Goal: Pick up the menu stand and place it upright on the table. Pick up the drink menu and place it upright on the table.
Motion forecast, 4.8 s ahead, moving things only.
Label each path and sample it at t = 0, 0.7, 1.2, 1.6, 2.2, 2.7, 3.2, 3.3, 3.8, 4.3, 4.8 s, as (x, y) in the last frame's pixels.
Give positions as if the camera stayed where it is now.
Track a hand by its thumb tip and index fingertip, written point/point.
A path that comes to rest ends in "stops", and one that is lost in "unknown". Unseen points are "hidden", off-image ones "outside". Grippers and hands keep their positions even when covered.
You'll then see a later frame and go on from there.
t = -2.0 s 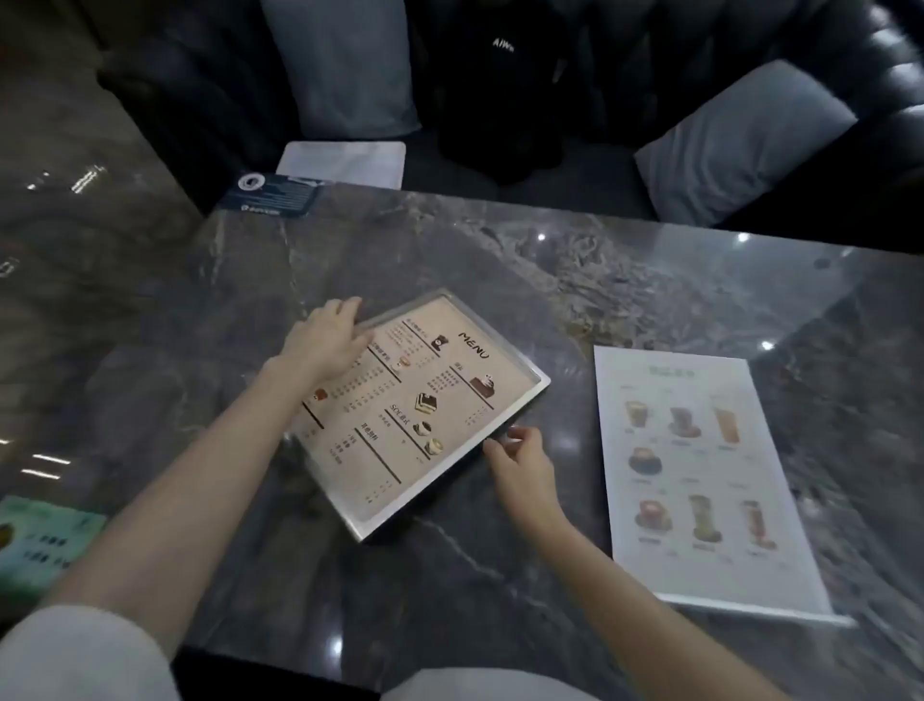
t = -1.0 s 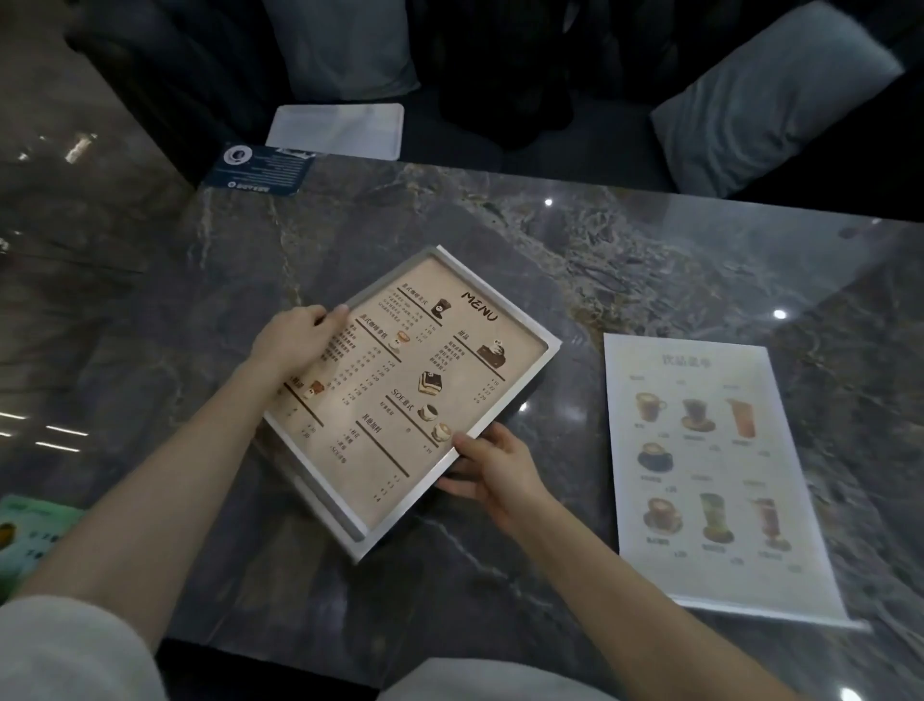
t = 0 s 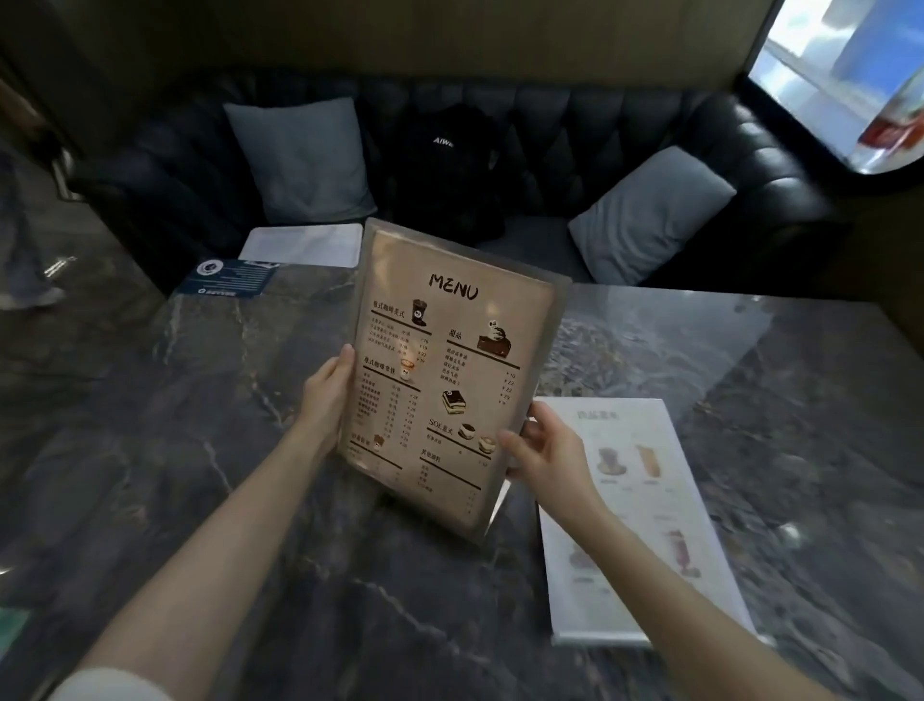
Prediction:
brown metal-framed menu stand: (437, 383) (414, 410) stops
white acrylic drink menu: (627, 506) (627, 506) (627, 506) (627, 506) (607, 506) (604, 499) (640, 466) (651, 467) (808, 444) outside outside
left hand: (355, 349)/(373, 364) (331, 377)/(360, 379) (342, 404)/(342, 397) (481, 517)/(479, 492) (558, 557)/(544, 549) (556, 556)/(555, 552) (585, 508)/(583, 498) (601, 497)/(602, 486) (842, 442)/(826, 444) outside outside
right hand: (500, 432)/(499, 408) (480, 470)/(484, 454) (478, 470)/(493, 459) (570, 478)/(577, 462) (703, 589)/(718, 566) (702, 601)/(722, 582) (718, 605)/(734, 566) (734, 601)/(745, 572) outside outside outside

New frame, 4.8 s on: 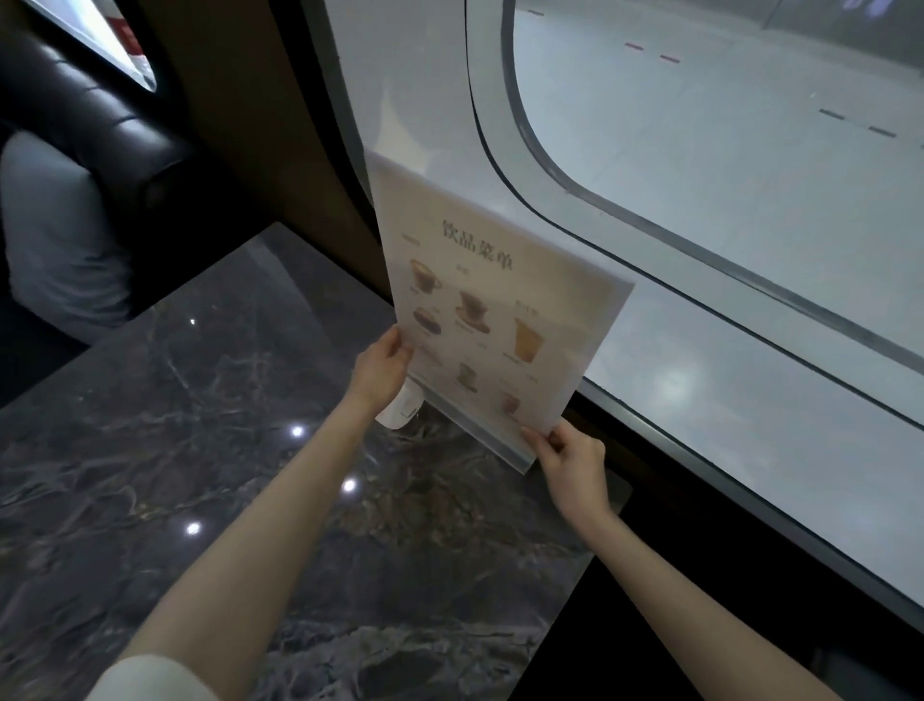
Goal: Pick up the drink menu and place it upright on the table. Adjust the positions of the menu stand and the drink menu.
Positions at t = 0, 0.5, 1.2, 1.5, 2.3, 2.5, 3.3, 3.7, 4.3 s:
left hand: (407, 336)/(409, 320) (415, 340)/(412, 323) (395, 399)/(388, 387) (362, 464)/(355, 463) outside unknown
right hand: (524, 429)/(524, 422) (525, 433)/(532, 431) (532, 460)/(548, 456) (476, 500)/(493, 490) outside outside outside outside outside

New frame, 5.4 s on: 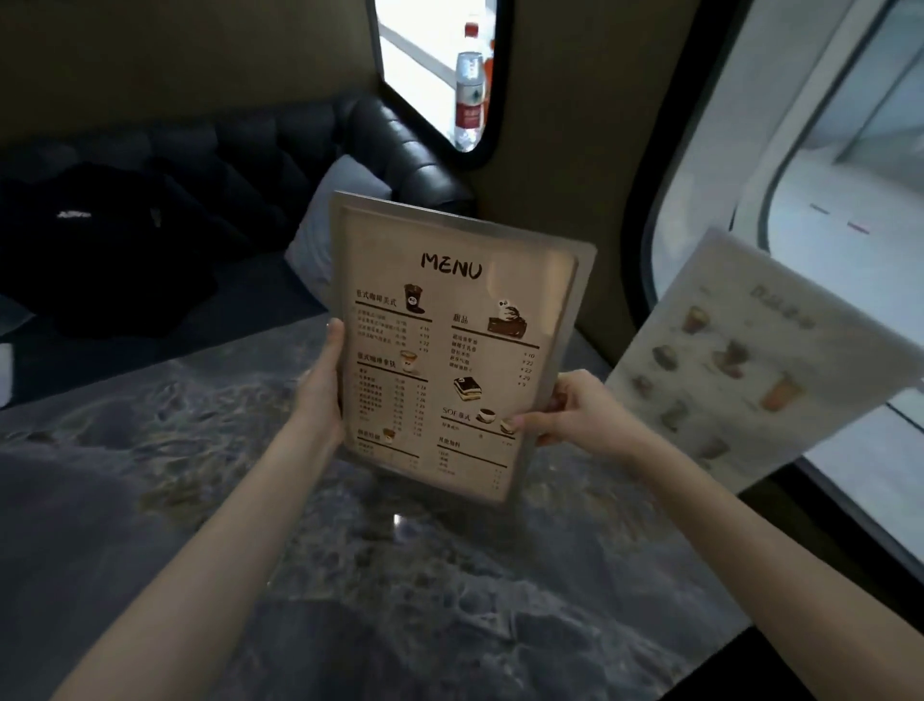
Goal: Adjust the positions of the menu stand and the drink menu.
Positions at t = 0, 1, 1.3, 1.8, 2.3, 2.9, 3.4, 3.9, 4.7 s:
brown metal-framed menu stand: (439, 364) (568, 275) (557, 281) (550, 282) (549, 283) (565, 275) (559, 278) (559, 276) (594, 262)
left hand: (345, 321)/(375, 336) (514, 227)/(530, 248) (506, 233)/(522, 251) (504, 239)/(519, 254) (509, 271)/(491, 272) (514, 329)/(515, 347) (509, 341)/(517, 343) (504, 340)/(515, 349) (546, 327)/(552, 334)
right hand: (510, 423)/(505, 401) (589, 336)/(591, 323) (573, 337)/(576, 325) (565, 337)/(567, 325) (575, 326)/(572, 339) (631, 202)/(616, 198) (619, 235)/(637, 241) (621, 239)/(632, 239) (663, 225)/(670, 228)

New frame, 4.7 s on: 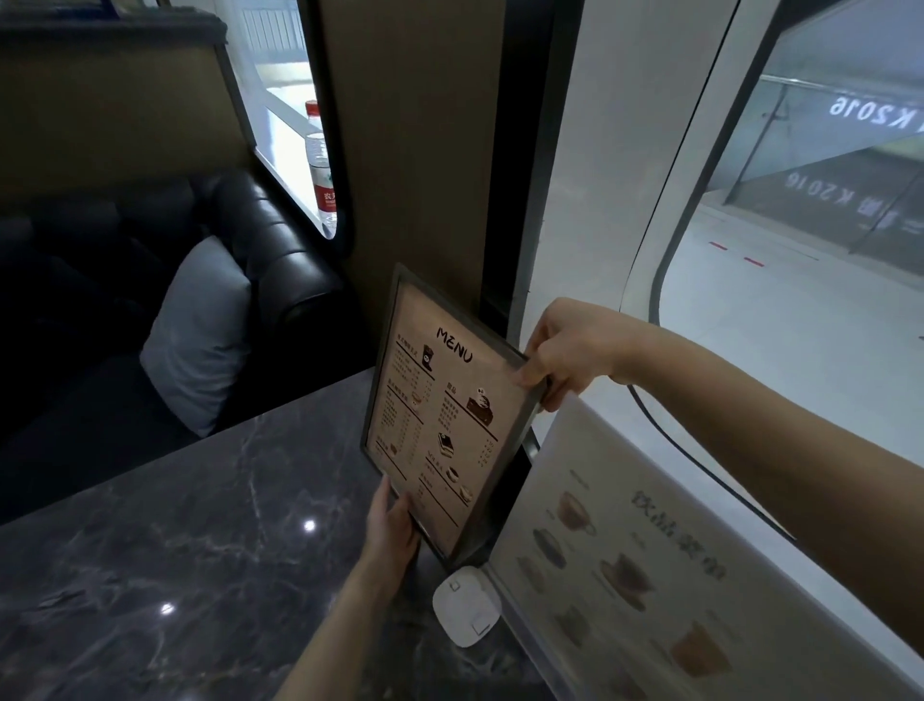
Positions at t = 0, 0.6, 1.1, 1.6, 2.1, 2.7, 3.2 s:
brown metal-framed menu stand: (435, 425) (446, 422) (449, 432) (445, 446) stops
white acrylic drink menu: (616, 607) (616, 607) (616, 607) (619, 615) (598, 613) (599, 602) (603, 596)
left hand: (406, 485)/(424, 480) (418, 476)/(441, 479) (457, 540)/(470, 550) (546, 673)/(519, 601) (526, 673)/(497, 602) (517, 664)/(495, 598) (516, 663)/(495, 597)
right hand: (512, 379)/(523, 380) (527, 374)/(534, 377) (532, 359)/(540, 375) (634, 461)/(632, 474) (633, 459)/(629, 486) (638, 449)/(637, 478) (641, 450)/(647, 475)

